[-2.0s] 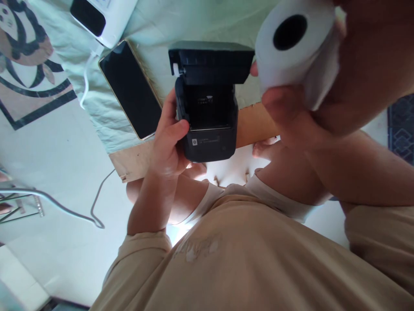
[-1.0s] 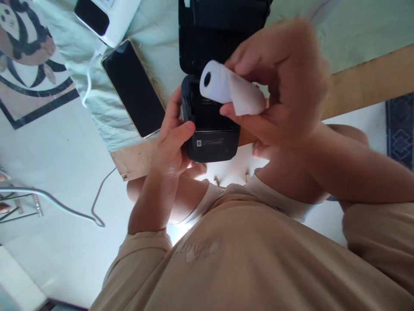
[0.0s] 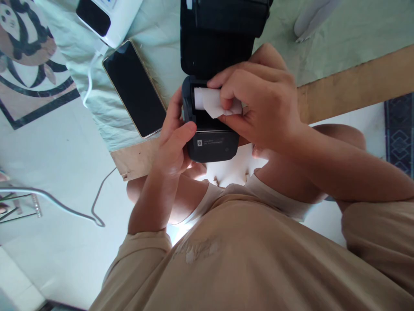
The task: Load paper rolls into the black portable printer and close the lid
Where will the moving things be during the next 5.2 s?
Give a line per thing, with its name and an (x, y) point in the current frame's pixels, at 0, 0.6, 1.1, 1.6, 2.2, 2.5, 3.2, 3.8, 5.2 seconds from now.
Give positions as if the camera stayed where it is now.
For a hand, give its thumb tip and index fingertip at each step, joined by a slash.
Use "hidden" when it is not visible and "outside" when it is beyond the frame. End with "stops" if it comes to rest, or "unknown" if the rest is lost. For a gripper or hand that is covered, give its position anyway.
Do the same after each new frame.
thick white paper roll with narrow core: (215, 100) (207, 113) (210, 114) (212, 116) (213, 120) (213, 122) (215, 125) (216, 145) (215, 147)
left hand: (198, 116)/(190, 89) (192, 114)/(191, 92) (208, 131)/(189, 86) (211, 131)/(192, 86) (213, 135)/(193, 89) (214, 131)/(191, 88) (213, 139)/(187, 85) (212, 138)/(190, 90) (190, 123)/(191, 91)
right hand: (219, 100)/(221, 108) (205, 131)/(212, 130) (207, 129)/(199, 124) (210, 126)/(206, 110) (213, 128)/(207, 111) (211, 138)/(207, 112) (266, 66)/(210, 39) (231, 127)/(211, 118) (217, 136)/(194, 89)

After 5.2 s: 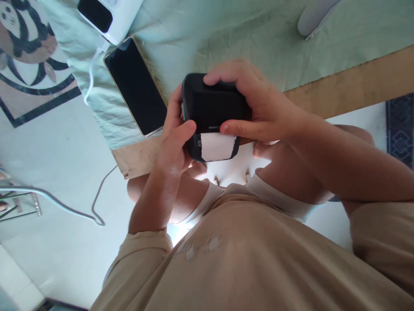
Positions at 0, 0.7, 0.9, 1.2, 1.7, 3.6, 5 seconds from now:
thick white paper roll with narrow core: (217, 145) (217, 145) (217, 145) (217, 145) (215, 143) (210, 113) (300, 30)
left hand: (193, 120)/(194, 88) (182, 105)/(189, 86) (184, 103)/(191, 84) (178, 96)/(193, 80) (184, 96)/(193, 87) (162, 89)/(201, 98) (186, 94)/(202, 94)
right hand: (220, 133)/(197, 86) (217, 136)/(195, 87) (218, 135)/(196, 84) (220, 133)/(197, 83) (223, 136)/(201, 82) (203, 60)/(204, 50) (268, 49)/(262, 36)

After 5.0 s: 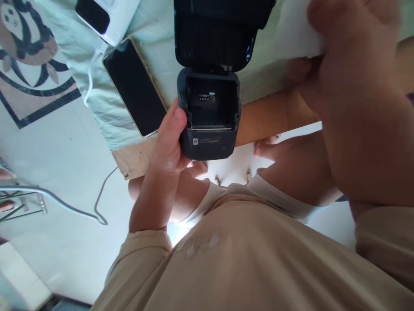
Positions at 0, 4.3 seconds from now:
thick white paper roll with narrow core: (299, 28) (277, 57)
left hand: (183, 95)/(200, 95) (210, 178)/(198, 116)
right hand: (265, 47)/(260, 34) (236, 168)/(221, 155)

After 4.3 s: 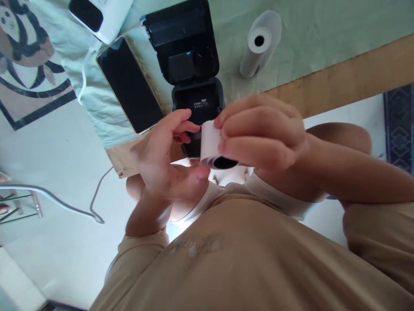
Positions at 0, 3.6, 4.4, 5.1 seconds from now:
black portable printer: (197, 105) (197, 105) (199, 113) (199, 114)
thin white paper roll with wide core: (216, 145) (203, 160) (226, 109) (214, 86)
left hand: (200, 170)/(189, 111) (207, 129)/(192, 133) (181, 139)/(175, 127) (185, 128)/(173, 105)
right hand: (225, 161)/(210, 148) (208, 176)/(196, 149) (223, 135)/(217, 105) (217, 93)/(201, 83)

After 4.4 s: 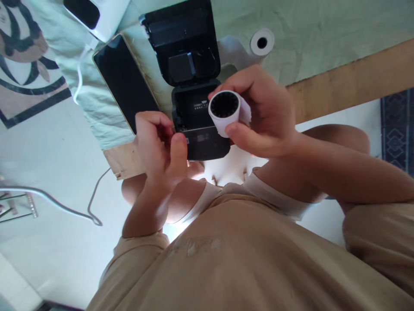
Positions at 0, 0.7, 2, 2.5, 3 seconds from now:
black portable printer: (199, 116) (200, 115) (209, 112) (208, 112) (204, 109)
thin white paper roll with wide core: (228, 112) (216, 89) (217, 92) (205, 104) (207, 112)
left hand: (181, 142)/(174, 129) (186, 131)/(172, 106) (193, 99)/(194, 94) (184, 96)/(190, 88) (206, 119)/(184, 94)
right hand: (225, 139)/(219, 108) (220, 97)/(202, 85) (227, 96)/(217, 85) (210, 104)/(206, 108) (208, 128)/(201, 107)

